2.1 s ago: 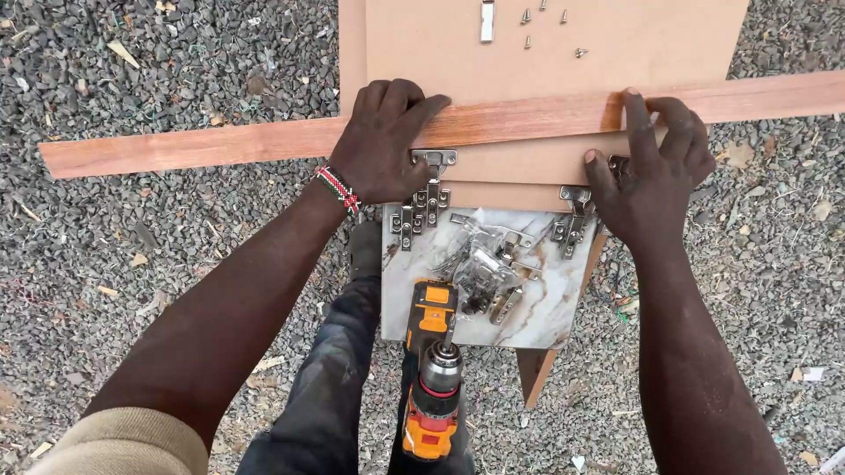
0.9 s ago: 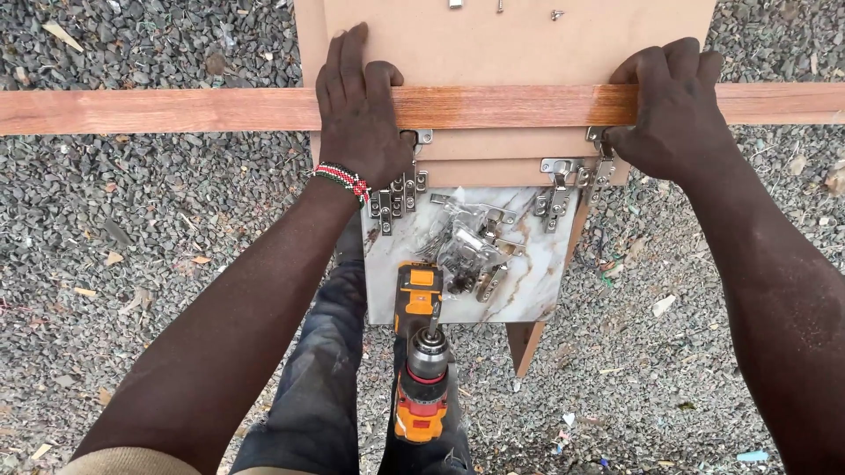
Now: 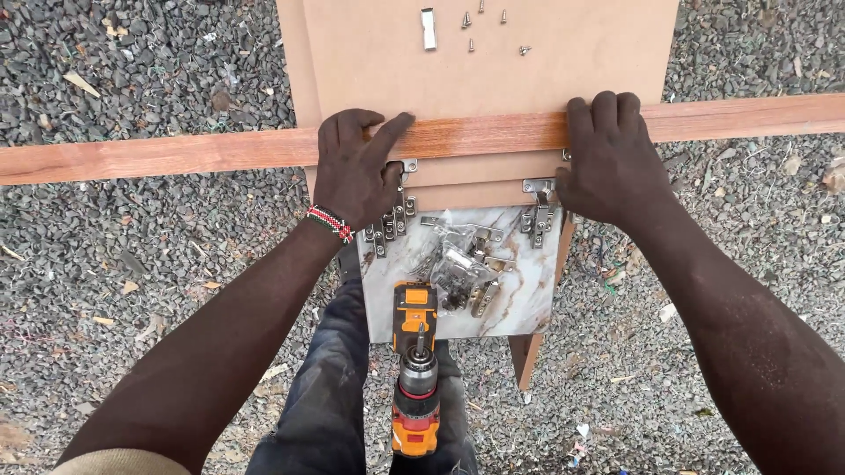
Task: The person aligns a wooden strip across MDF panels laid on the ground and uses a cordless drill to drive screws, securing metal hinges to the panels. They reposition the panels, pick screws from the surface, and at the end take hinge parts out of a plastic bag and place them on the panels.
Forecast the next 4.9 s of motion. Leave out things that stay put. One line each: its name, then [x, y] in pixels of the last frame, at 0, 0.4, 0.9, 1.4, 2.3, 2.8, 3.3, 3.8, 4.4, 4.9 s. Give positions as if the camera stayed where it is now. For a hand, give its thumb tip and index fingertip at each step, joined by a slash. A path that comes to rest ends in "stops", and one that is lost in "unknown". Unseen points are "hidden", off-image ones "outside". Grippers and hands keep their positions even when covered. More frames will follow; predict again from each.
orange cordless drill: [416, 379] [416, 379] [416, 379] [416, 379] [416, 379] [416, 379] [386, 378] [527, 380] [585, 185] [573, 186]
small silver screw: [523, 51] [523, 51] [523, 51] [523, 51] [524, 71] hidden hidden hidden [514, 79] [508, 86]
left hand: [396, 167]/[407, 117] [418, 193]/[407, 115] [504, 138]/[516, 105] [508, 71]/[503, 70] [519, 81]/[511, 64] [512, 82]/[507, 82] [507, 71]/[512, 63] [504, 71]/[514, 67] [498, 74]/[517, 72] [496, 78]/[515, 80]
right hand: [568, 176]/[577, 106] [476, 188]/[514, 111] [478, 168]/[521, 110] [528, 73]/[547, 37] [538, 64]/[538, 68] [492, 262]/[479, 254] [386, 356]/[389, 341] [467, 300]/[474, 281] [566, 170]/[568, 204] [548, 175]/[545, 205]

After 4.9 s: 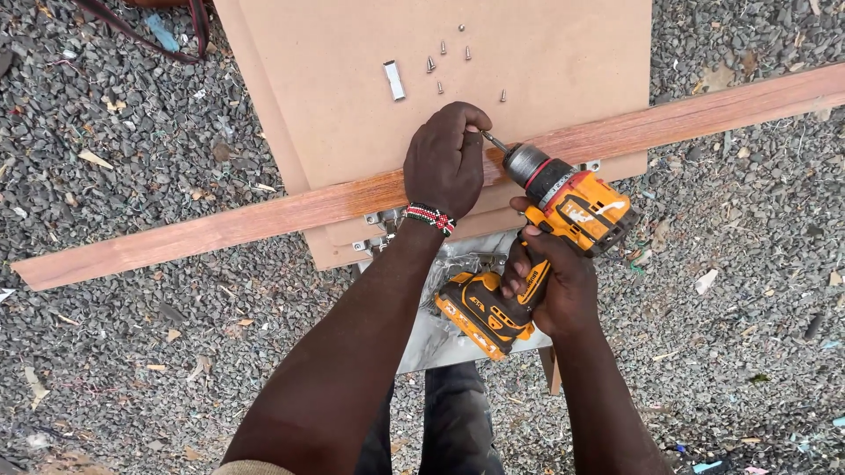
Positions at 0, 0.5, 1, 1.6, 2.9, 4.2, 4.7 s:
orange cordless drill: [554, 237] [563, 246] [693, 292] [686, 262] [686, 255] [691, 233] [681, 238]
small silver screw: [481, 131] [489, 134] [622, 177] [609, 175] [600, 172] stops
left hand: [466, 128]/[485, 127] [469, 124]/[483, 102] [538, 208]/[507, 145] [514, 212]/[526, 133] stops
right hand: [528, 228]/[528, 261] [541, 240]/[524, 258] [663, 285]/[649, 269] [650, 257]/[657, 300] [648, 252]/[656, 290] [665, 246]/[673, 258] [646, 248]/[663, 272]

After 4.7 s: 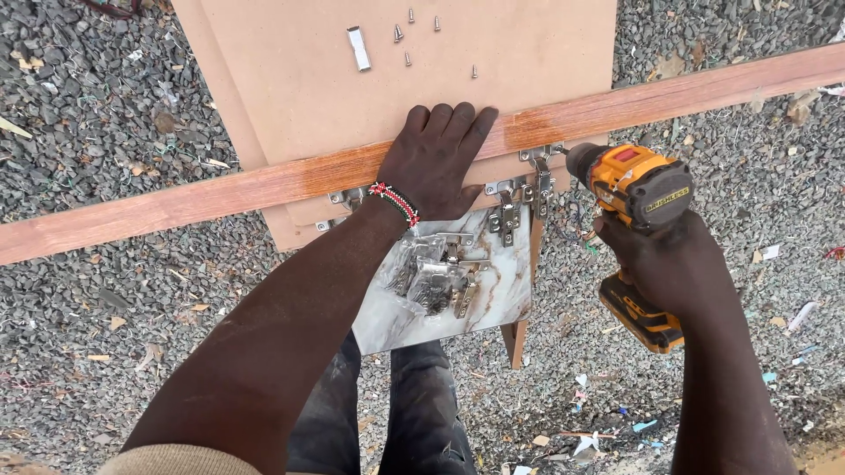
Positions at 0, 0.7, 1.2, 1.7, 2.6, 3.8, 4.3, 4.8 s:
orange cordless drill: [635, 215] [665, 199] [559, 154] [574, 226] [582, 233] [600, 241] stops
small silver screw: [474, 73] [474, 73] [475, 102] [476, 129] [480, 137] [521, 162] stops
left hand: [481, 190]/[489, 109] [477, 192]/[481, 112] [472, 157]/[469, 121] [472, 133]/[477, 111] [475, 139]/[493, 113] [495, 163]/[471, 123] stops
right hand: [604, 225]/[617, 248] [622, 207]/[621, 217] [515, 146]/[520, 200] [534, 229]/[523, 224] [539, 240]/[524, 229] [562, 246]/[573, 276] stops

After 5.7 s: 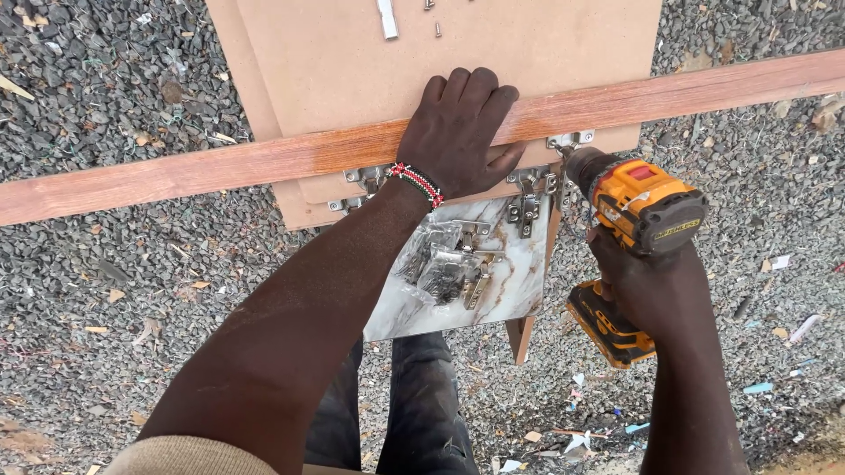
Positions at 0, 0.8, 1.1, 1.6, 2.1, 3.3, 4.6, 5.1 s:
orange cordless drill: [636, 231] [633, 213] [636, 210] [612, 225] [630, 339] [486, 361] [447, 323] [421, 291]
small silver screw: [438, 29] [438, 29] [438, 29] [438, 29] hidden [417, 224] [396, 202] [360, 181]
left hand: [523, 143]/[504, 96] [522, 143]/[504, 95] [522, 142]/[504, 95] [524, 134]/[501, 94] [486, 59]/[447, 23] [418, 229]/[419, 203] [350, 191]/[352, 161] [398, 191]/[370, 113]
right hand: [599, 237]/[610, 245] [608, 227]/[615, 220] [608, 226]/[618, 223] [575, 235]/[588, 273] [588, 338]/[592, 363] [449, 369]/[443, 337] [408, 331]/[406, 340] [383, 270]/[373, 307]

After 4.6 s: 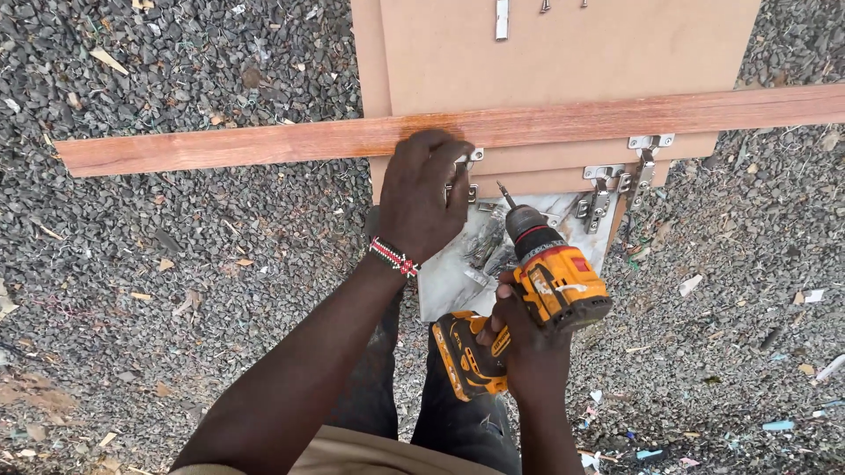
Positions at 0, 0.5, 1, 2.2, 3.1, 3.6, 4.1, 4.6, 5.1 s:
orange cordless drill: [535, 301] [522, 266] [520, 254] [526, 240] [520, 235] [513, 234] [501, 231] [546, 296] [554, 338]
small silver screw: [500, 187] [482, 164] [475, 161] [478, 159] [480, 160] stops
small silver screw: outside outside outside outside outside outside outside [541, 103] [497, 216]
left hand: [460, 174]/[469, 147] [485, 183]/[481, 108] [487, 182]/[481, 112] [482, 182]/[486, 111] [474, 183]/[484, 110] [469, 184]/[482, 111] [490, 73]/[510, 39] outside [493, 232]/[493, 231]
right hand: [498, 305]/[492, 314] [490, 244]/[471, 278] [484, 238]/[475, 288] [501, 231]/[510, 263] [489, 232]/[506, 244] [485, 238]/[506, 240] [503, 272]/[514, 250] [520, 308]/[519, 319] [513, 336]/[508, 331]

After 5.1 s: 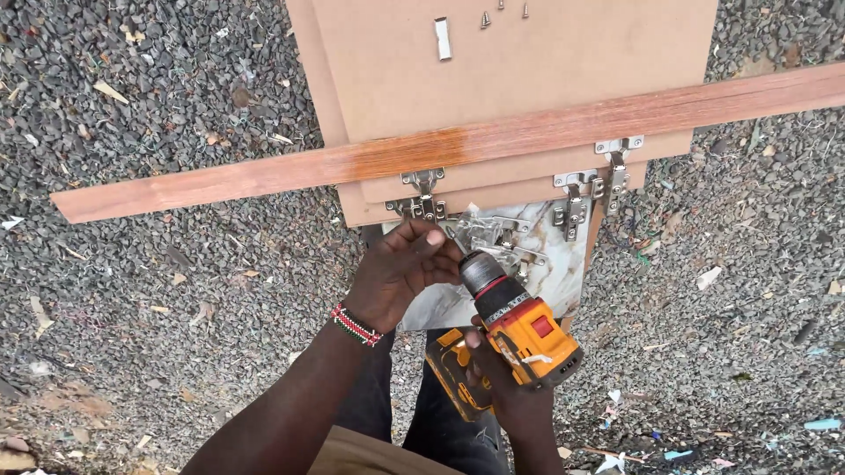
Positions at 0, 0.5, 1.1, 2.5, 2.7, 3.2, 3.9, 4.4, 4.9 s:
orange cordless drill: [512, 346] [499, 353] [490, 350] [438, 267] [434, 265] [455, 250] [455, 243] [442, 241] [456, 241]
small silver screw: [441, 224] [415, 239] [400, 234] [403, 178] [401, 178] [405, 174] hidden hidden hidden
left hand: [438, 241]/[442, 239] [409, 236]/[417, 237] [391, 230]/[393, 237] [405, 187]/[429, 180] [404, 186]/[428, 179] [409, 181]/[433, 169] [401, 171]/[413, 172] [392, 165]/[403, 165] [405, 172]/[418, 174]
right hand: [469, 345]/[467, 340] [454, 349]/[449, 341] [443, 345]/[440, 338] [408, 278]/[429, 271] [404, 275]/[417, 278] [425, 268]/[444, 251] [429, 259]/[450, 241] stops

